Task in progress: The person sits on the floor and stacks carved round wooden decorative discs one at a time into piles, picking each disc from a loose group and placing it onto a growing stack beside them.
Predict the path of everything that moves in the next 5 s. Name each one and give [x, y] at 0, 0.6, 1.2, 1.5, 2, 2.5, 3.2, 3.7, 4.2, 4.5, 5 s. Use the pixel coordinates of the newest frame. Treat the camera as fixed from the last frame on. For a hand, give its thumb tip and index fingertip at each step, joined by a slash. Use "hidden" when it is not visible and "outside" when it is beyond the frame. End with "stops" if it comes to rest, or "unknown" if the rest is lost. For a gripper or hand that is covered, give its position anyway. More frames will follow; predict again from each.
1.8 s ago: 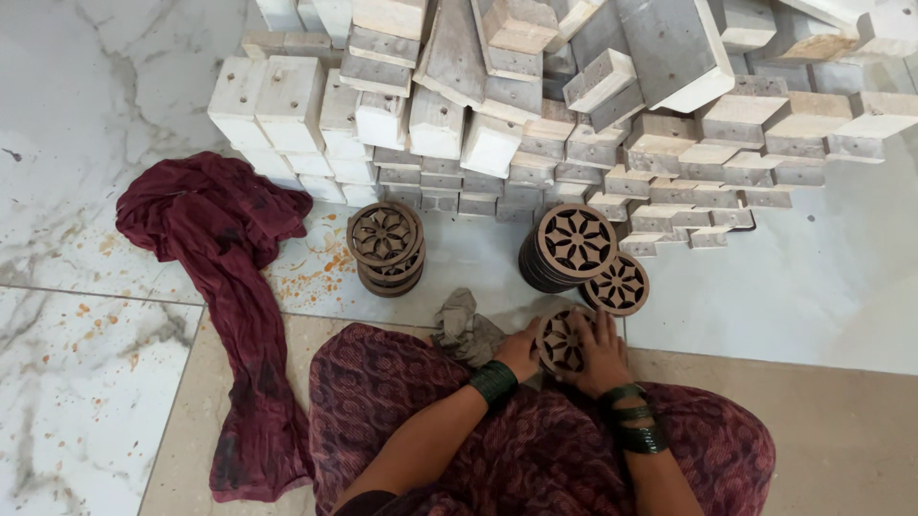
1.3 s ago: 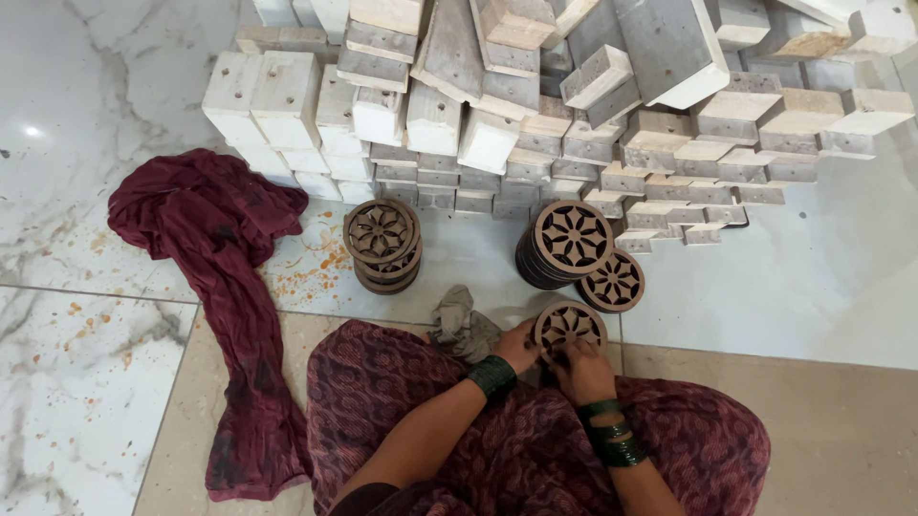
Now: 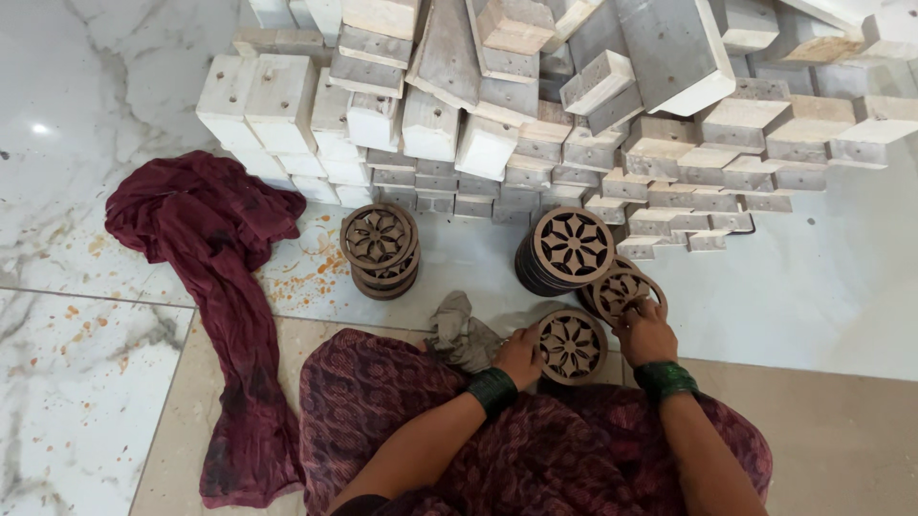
carved round wooden disc: [630, 300] [629, 286] [620, 287] [616, 286] [612, 288] [613, 284] [612, 284] [613, 289] [613, 289] [613, 289] hidden
carved round wooden disc: [571, 347] [571, 347] [571, 347] [571, 347] [571, 347] [571, 347] [571, 347] [569, 344] [572, 346] [610, 315] [615, 285]
left hand: [542, 349]/[538, 317] [540, 355]/[536, 319] [540, 355]/[536, 321] [539, 355]/[535, 321] [537, 358]/[534, 322] [538, 357]/[535, 321] [539, 356]/[538, 320] [534, 368]/[532, 324] [530, 381]/[531, 330] [521, 380]/[518, 326] [525, 370]/[522, 330]
right hand: [611, 326]/[618, 319] [613, 305]/[619, 300] [610, 308]/[613, 302] [608, 304]/[609, 296] [603, 309]/[603, 297] [601, 308]/[603, 292] [601, 304]/[606, 291] [549, 377]/[569, 304] [551, 379]/[576, 304] [584, 354]/[614, 276] [594, 317]/[628, 243]

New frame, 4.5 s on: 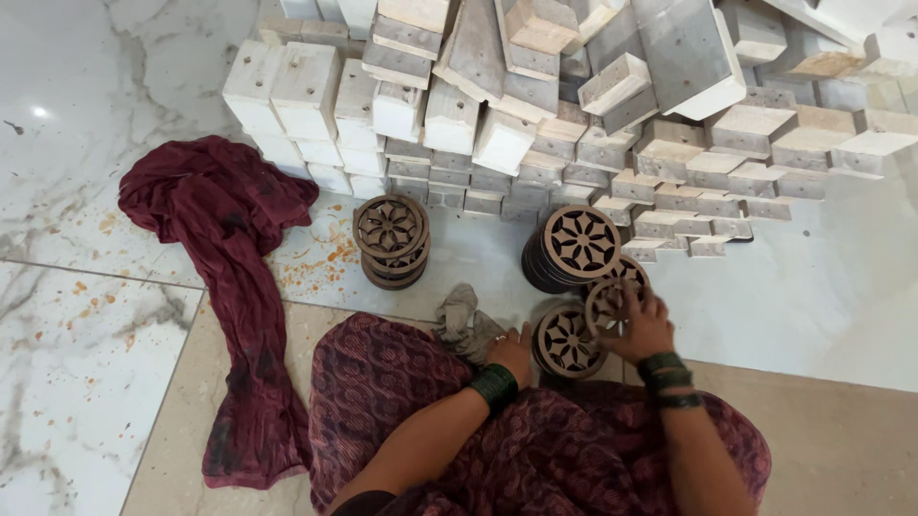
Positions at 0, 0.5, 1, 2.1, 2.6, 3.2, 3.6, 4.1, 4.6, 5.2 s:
carved round wooden disc: [615, 310] [621, 282] [611, 278] [611, 276] [611, 276] [613, 278] [618, 287] stops
right hand: [590, 345]/[622, 271] [600, 311]/[636, 239] [605, 309]/[622, 236] [595, 297]/[636, 234] [592, 295]/[638, 233] [594, 297]/[639, 239] [630, 286]/[639, 280] [580, 330]/[603, 312] [631, 312]/[629, 294] [622, 310]/[623, 292]

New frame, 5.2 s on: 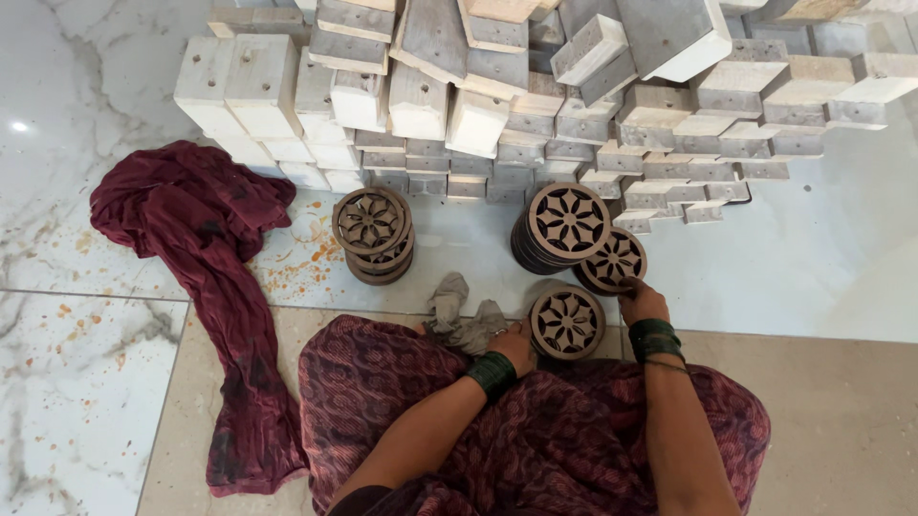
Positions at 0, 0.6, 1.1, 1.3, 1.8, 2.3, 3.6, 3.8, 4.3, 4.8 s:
carved round wooden disc: [567, 322] [567, 322] [562, 320] [564, 320] [555, 308] [555, 308] [636, 262] [628, 259] [619, 258] [616, 258]
left hand: [535, 352]/[525, 312] [535, 352]/[526, 311] [532, 364]/[527, 309] [534, 346]/[531, 306] [530, 306]/[522, 288] [528, 307]/[522, 290] [541, 320]/[535, 291] [541, 323]/[533, 294] [541, 331]/[534, 299] [539, 335]/[533, 304]
right hand: [617, 287]/[617, 268] [610, 281]/[615, 268] [538, 351]/[560, 281] [540, 353]/[559, 280] [545, 341]/[575, 275] [552, 353]/[564, 317] [618, 291]/[640, 268] [612, 285]/[632, 262] [602, 284]/[626, 255] [600, 281]/[624, 254]

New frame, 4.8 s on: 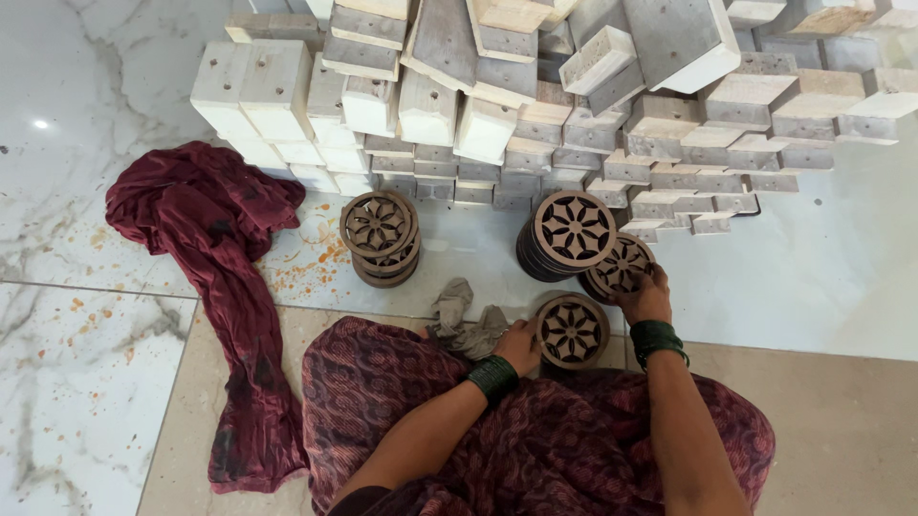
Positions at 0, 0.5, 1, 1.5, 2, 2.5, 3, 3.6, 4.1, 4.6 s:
carved round wooden disc: [572, 330] [572, 330] [572, 330] [572, 330] [570, 332] [559, 326] [556, 318] [558, 325] [646, 282] [631, 273]
left hand: [541, 343]/[536, 312] [542, 343]/[538, 315] [541, 344]/[536, 314] [541, 348]/[536, 321] [536, 347]/[539, 317] [538, 325]/[531, 301] [528, 321]/[523, 304] [533, 324]/[525, 306] [542, 330]/[534, 308] [542, 336]/[536, 311]
right hand: [604, 291]/[629, 264] [601, 294]/[628, 267] [601, 295]/[627, 267] [576, 317]/[604, 284] [541, 370]/[563, 295] [539, 364]/[560, 291] [550, 360]/[568, 323] [558, 365]/[572, 329] [632, 319]/[655, 288] [615, 301]/[641, 271]

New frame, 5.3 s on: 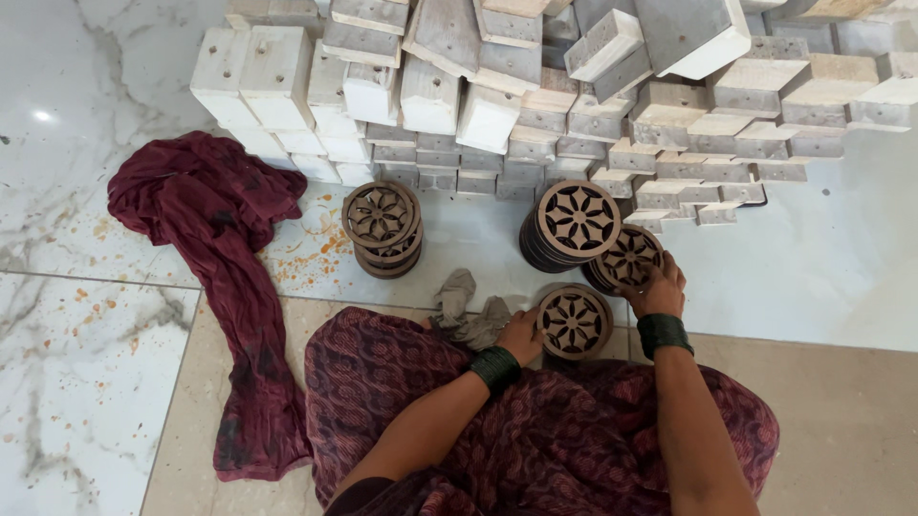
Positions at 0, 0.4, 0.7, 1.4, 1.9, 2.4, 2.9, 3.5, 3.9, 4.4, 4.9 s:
carved round wooden disc: [575, 321] [575, 321] [575, 321] [571, 323] [572, 324] [578, 328] [558, 318] [553, 313] [590, 314] [635, 263] [633, 260]
left hand: [545, 329]/[538, 302] [545, 329]/[538, 302] [544, 330]/[537, 304] [550, 332]/[543, 310] [550, 334]/[541, 310] [559, 333]/[541, 299] [536, 313]/[528, 298] [530, 312]/[527, 305] [543, 311]/[531, 294] [538, 321]/[537, 299] [541, 326]/[540, 305]
right hand: [611, 288]/[638, 258] [607, 288]/[637, 257] [606, 289]/[634, 258] [564, 341]/[576, 308] [561, 333]/[573, 306] [550, 334]/[555, 317] [576, 335]/[581, 315] [558, 352]/[565, 316] [589, 347]/[606, 324] [620, 296]/[641, 272] [621, 287]/[645, 260]

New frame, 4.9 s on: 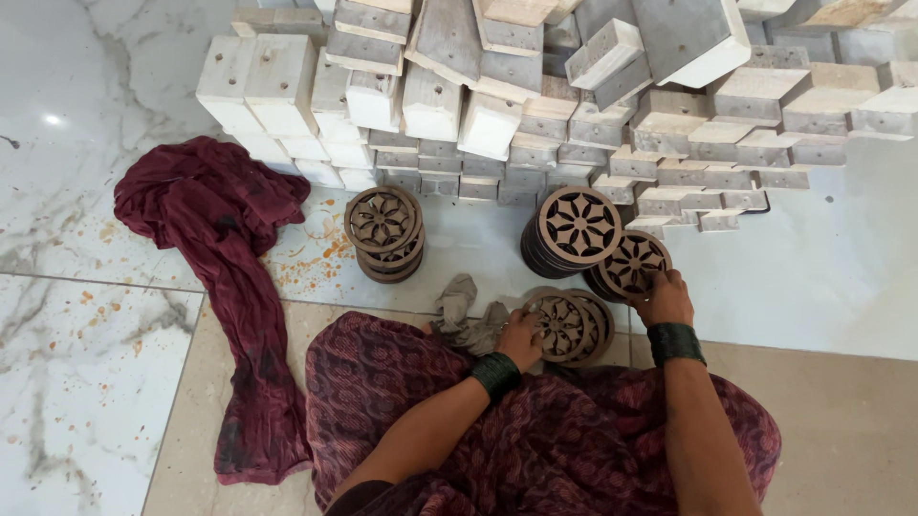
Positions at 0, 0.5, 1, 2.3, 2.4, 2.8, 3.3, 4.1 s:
left hand: [541, 331]/[541, 311] [542, 333]/[539, 312] [542, 332]/[541, 308] [540, 332]/[538, 308] [540, 332]/[533, 306] [531, 336]/[520, 304] [539, 332]/[529, 302] [534, 314]/[518, 299]
right hand: [622, 294]/[647, 267] [619, 295]/[644, 268] [618, 291]/[640, 266] [623, 292]/[642, 263] [615, 296]/[633, 271] [580, 325]/[589, 298] [571, 325]/[582, 289] [551, 345]/[566, 309]

